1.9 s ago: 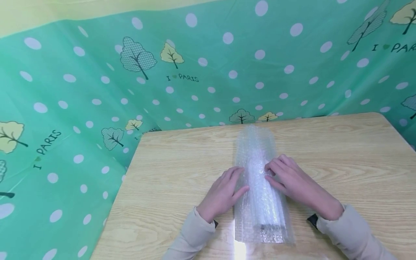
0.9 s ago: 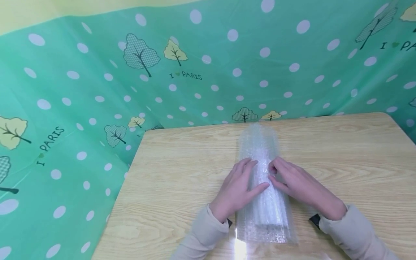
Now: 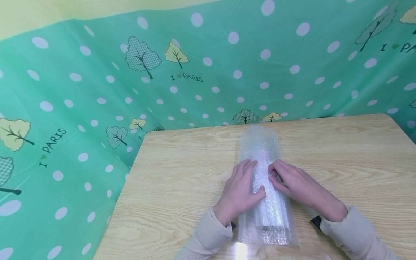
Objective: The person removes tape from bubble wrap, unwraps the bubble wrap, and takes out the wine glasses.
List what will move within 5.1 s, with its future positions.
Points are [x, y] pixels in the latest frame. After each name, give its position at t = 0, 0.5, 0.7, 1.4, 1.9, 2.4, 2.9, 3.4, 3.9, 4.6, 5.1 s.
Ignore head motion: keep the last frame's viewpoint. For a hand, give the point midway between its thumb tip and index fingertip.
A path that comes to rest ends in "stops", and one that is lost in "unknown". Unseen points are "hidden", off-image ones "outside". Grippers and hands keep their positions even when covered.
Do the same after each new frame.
left hand: [258, 175] [253, 172] [252, 171] [244, 168] [238, 167] [237, 167] [234, 167] [232, 167] [229, 167] [223, 167] [219, 167]
right hand: [270, 177] [269, 176] [268, 174] [267, 173] [268, 173] [268, 171] [272, 172] [272, 173] [278, 172] [285, 170] [291, 168]

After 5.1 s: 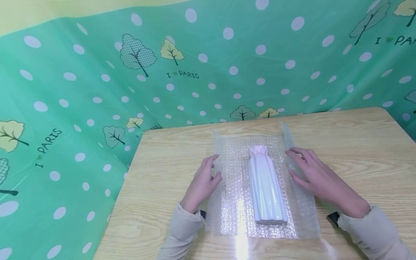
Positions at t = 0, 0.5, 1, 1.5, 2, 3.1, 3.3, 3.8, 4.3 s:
left hand: [217, 164] [214, 165] [210, 167] [208, 169] [206, 170] [205, 171] stops
right hand: [288, 163] [291, 163] [295, 164] [299, 164] [302, 165] [314, 166] [316, 167] [319, 167] [314, 163]

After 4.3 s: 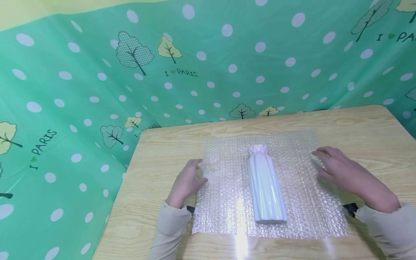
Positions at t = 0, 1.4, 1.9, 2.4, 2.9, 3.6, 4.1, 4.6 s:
left hand: [202, 170] [222, 160] [231, 160] [239, 162] [245, 165] [253, 169] stops
right hand: [315, 163] [285, 158] [278, 158] [275, 158] [271, 160] [268, 163] stops

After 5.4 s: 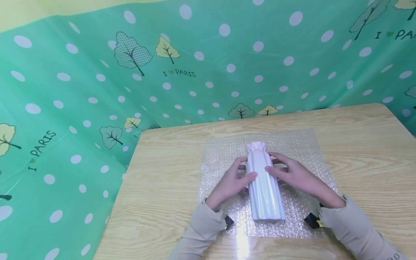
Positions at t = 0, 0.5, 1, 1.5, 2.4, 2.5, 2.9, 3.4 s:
white ribbed vase: [263, 181] [262, 177] [262, 176] [262, 173] [261, 161] stops

